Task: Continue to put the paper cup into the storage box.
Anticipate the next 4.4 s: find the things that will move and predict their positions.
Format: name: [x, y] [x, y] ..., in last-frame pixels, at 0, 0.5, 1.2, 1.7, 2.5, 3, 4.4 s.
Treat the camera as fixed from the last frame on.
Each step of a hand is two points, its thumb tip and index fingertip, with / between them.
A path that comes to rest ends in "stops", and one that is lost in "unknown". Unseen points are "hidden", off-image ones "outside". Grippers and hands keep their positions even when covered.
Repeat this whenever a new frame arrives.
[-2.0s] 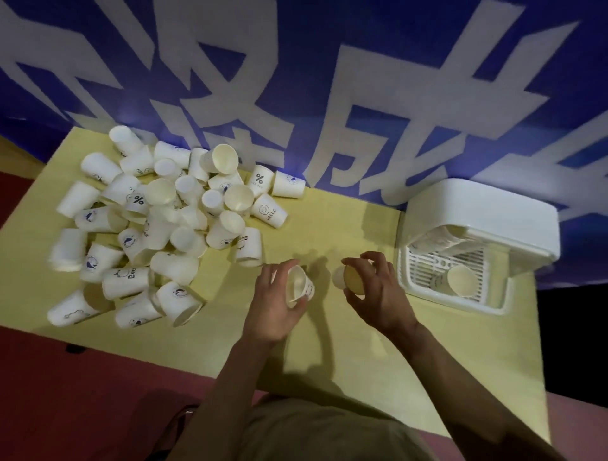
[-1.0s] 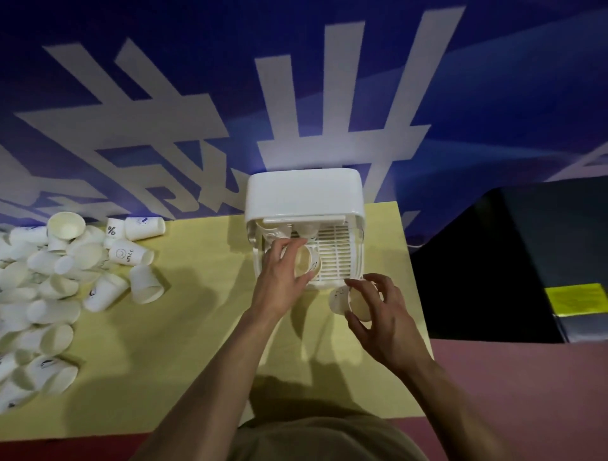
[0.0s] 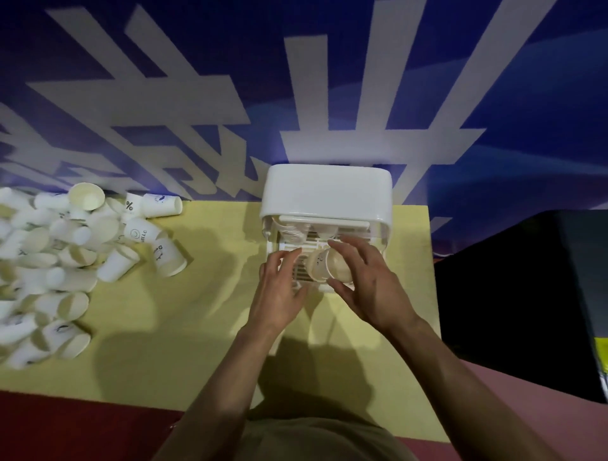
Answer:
white printed paper cup: [168, 257] [168, 257] [168, 257] [178, 258] [124, 297] [123, 302] [301, 269]
white paper cup with smiley print: [143, 231] [143, 231] [143, 231] [143, 231] [138, 236] [153, 240] [355, 298]
left hand: [310, 285]/[299, 249] [269, 308]/[255, 273] [164, 301]/[148, 280] [169, 278]/[159, 261] [76, 307]/[54, 285] [85, 312]/[64, 288] [310, 288]/[301, 247]
right hand: [332, 278]/[334, 241] [309, 283]/[311, 249] [221, 304]/[224, 274] [192, 316]/[198, 288] [125, 251]/[116, 223] [135, 253]/[139, 231] [349, 318]/[358, 279]

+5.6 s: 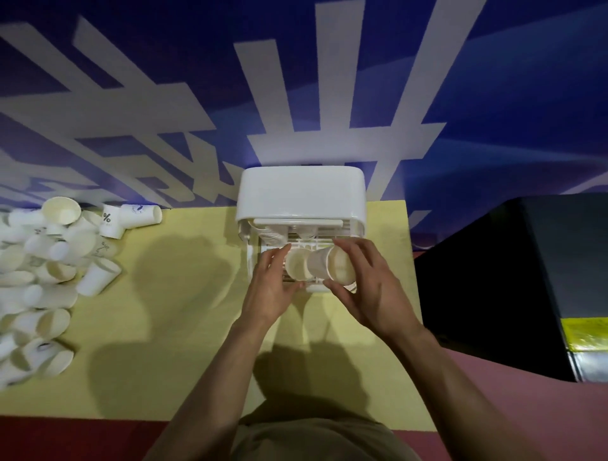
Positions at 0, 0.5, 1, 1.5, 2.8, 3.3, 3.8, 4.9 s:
white paper cup with smiley print: [331, 264] [301, 263] [305, 264] stops
white paper cup with blue logo: [98, 276] [98, 276] [98, 276] [98, 276] [63, 294] [52, 302] [77, 285] [296, 266]
white paper cup: [83, 245] [83, 245] [83, 245] [83, 245] [83, 245] [77, 246] [132, 281] [337, 307]
left hand: [302, 284]/[288, 244] [267, 313]/[252, 279] [214, 328]/[199, 296] [81, 315]/[58, 295] [52, 297]/[39, 280] [46, 315]/[23, 292] [74, 299]/[50, 266] [297, 283]/[295, 245]
right hand: [328, 278]/[338, 240] [291, 279]/[290, 245] [256, 305]/[261, 269] [117, 326]/[126, 294] [64, 265]/[63, 228] [72, 262]/[62, 232] [122, 299]/[123, 265] [333, 323]/[345, 287]

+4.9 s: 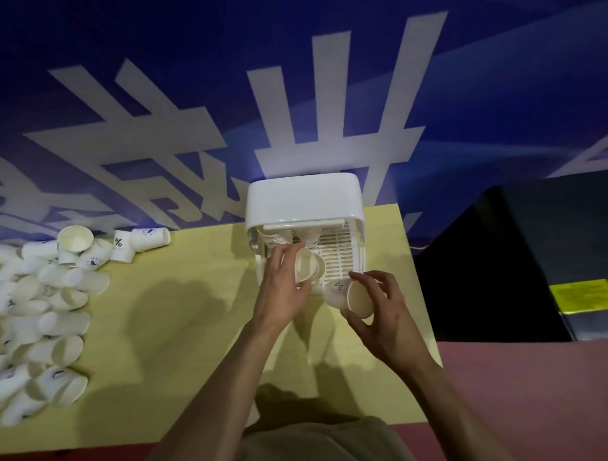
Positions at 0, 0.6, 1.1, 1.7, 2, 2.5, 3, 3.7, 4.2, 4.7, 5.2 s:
white paper cup: [348, 297] [362, 277] [312, 261] [304, 267] [307, 267] [307, 267] [307, 267] [307, 267] [307, 267] [307, 267] hidden
white paper cup with blue logo: [63, 385] [63, 385] [63, 385] [63, 385] [63, 385] [63, 385] [59, 381] [47, 395] [55, 392] [113, 338] [243, 289]
white printed paper cup: [56, 350] [56, 350] [56, 350] [56, 350] [56, 350] [56, 350] [56, 350] [56, 350] [85, 342] [159, 300] [292, 285]
left hand: [308, 280]/[303, 244] [320, 278]/[309, 248] [292, 293]/[280, 259] [254, 317]/[245, 289] [209, 322]/[199, 298] [68, 392]/[50, 387] [82, 384]/[61, 377] [52, 399]/[28, 393] [57, 395]/[37, 385] [118, 348]/[98, 327] [252, 303]/[230, 265]
right hand: [346, 310]/[353, 276] [361, 288]/[368, 256] [309, 278]/[311, 240] [294, 285]/[300, 251] [239, 298]/[243, 281] [125, 337]/[131, 327] [83, 347]/[84, 331] [44, 369]/[51, 338] [74, 361]/[79, 326] [148, 319]/[148, 287] [286, 302]/[294, 265]

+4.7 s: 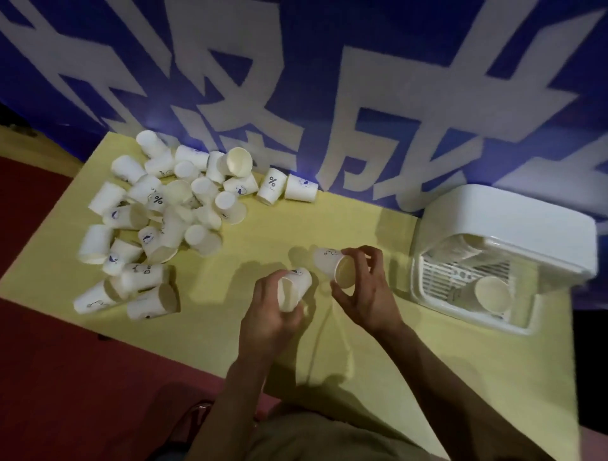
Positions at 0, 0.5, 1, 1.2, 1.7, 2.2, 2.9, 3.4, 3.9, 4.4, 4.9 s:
white paper cup with blue logo: [294, 288] [484, 308] [535, 305] [521, 302] [501, 296] hidden hidden hidden hidden hidden hidden
white printed paper cup: [334, 266] [520, 321] [607, 349] outside [570, 311] [498, 294] stops
white paper cup with smiley print: [202, 239] [202, 239] [202, 239] [202, 239] [202, 239] [202, 239] [202, 239] [202, 239] [211, 243] [215, 249] [232, 261]
white paper cup: [230, 206] [230, 206] [230, 206] [230, 206] [230, 206] [230, 206] [230, 206] [230, 206] [230, 206] [231, 204] [264, 224]
left hand: [304, 303]/[287, 273] [492, 328]/[490, 280] [535, 319]/[541, 281] [528, 318]/[524, 279] [506, 320]/[495, 267] [479, 323]/[468, 281] [360, 297]/[348, 264] [209, 257]/[191, 232] [208, 250]/[202, 229] [209, 257]/[193, 240] [228, 277]/[213, 254]
right hand: [333, 284]/[345, 253] [527, 342]/[558, 308] outside outside [585, 328]/outside [500, 313]/[510, 279] [416, 301]/[426, 271] [266, 271]/[273, 247] [256, 248]/[261, 227] [224, 215]/[218, 187] [258, 234]/[268, 215]

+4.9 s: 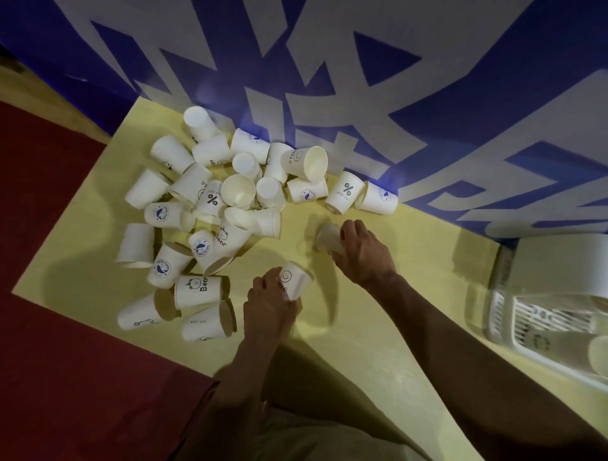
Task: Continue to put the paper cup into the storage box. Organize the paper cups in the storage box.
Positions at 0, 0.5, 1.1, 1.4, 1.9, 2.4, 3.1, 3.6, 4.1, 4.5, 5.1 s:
white paper cup with smiley print: [294, 279] [312, 276] [458, 325] [605, 377] outside outside hidden hidden hidden hidden hidden
white paper cup: [332, 239] [361, 263] [502, 344] outside outside outside outside outside outside outside hidden
stack of white paper cups: [565, 349] [565, 349] [565, 349] [565, 349] [565, 349] [565, 349] [565, 349] [565, 349] outside outside [605, 325]
left hand: [295, 302]/[276, 273] [326, 293]/[304, 265] [477, 353]/[465, 299] outside outside outside outside outside outside outside outside
right hand: [334, 257]/[345, 234] [358, 280]/[367, 264] [507, 374]/[529, 335] outside outside outside outside outside outside outside outside

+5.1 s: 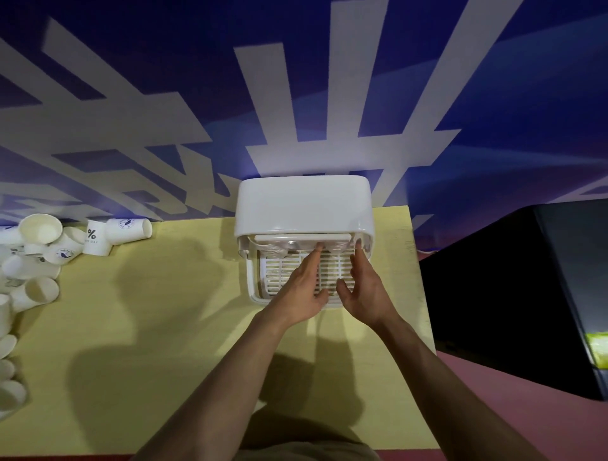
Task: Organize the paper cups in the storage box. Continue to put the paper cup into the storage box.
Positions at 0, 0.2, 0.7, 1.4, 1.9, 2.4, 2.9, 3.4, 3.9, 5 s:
white printed paper cup: [9, 397] [9, 397] [9, 397] [7, 402] [52, 393] [34, 383] [55, 350] [184, 316] [271, 279] [283, 276]
white paper cup with cartoon print: outside outside outside outside outside outside [38, 314] [207, 326] [311, 310] [322, 286]
left hand: [329, 290]/[321, 243] [319, 302]/[307, 259] [188, 340]/[186, 316] outside outside outside outside [155, 356]/[129, 313] [265, 304]/[259, 264] [285, 297]/[274, 258]
right hand: [340, 281]/[345, 240] [333, 301]/[338, 268] [206, 339]/[206, 317] [0, 387]/[4, 369] outside outside [16, 334]/[27, 326] [193, 348]/[206, 303] [306, 334]/[323, 290] [317, 304]/[337, 260]

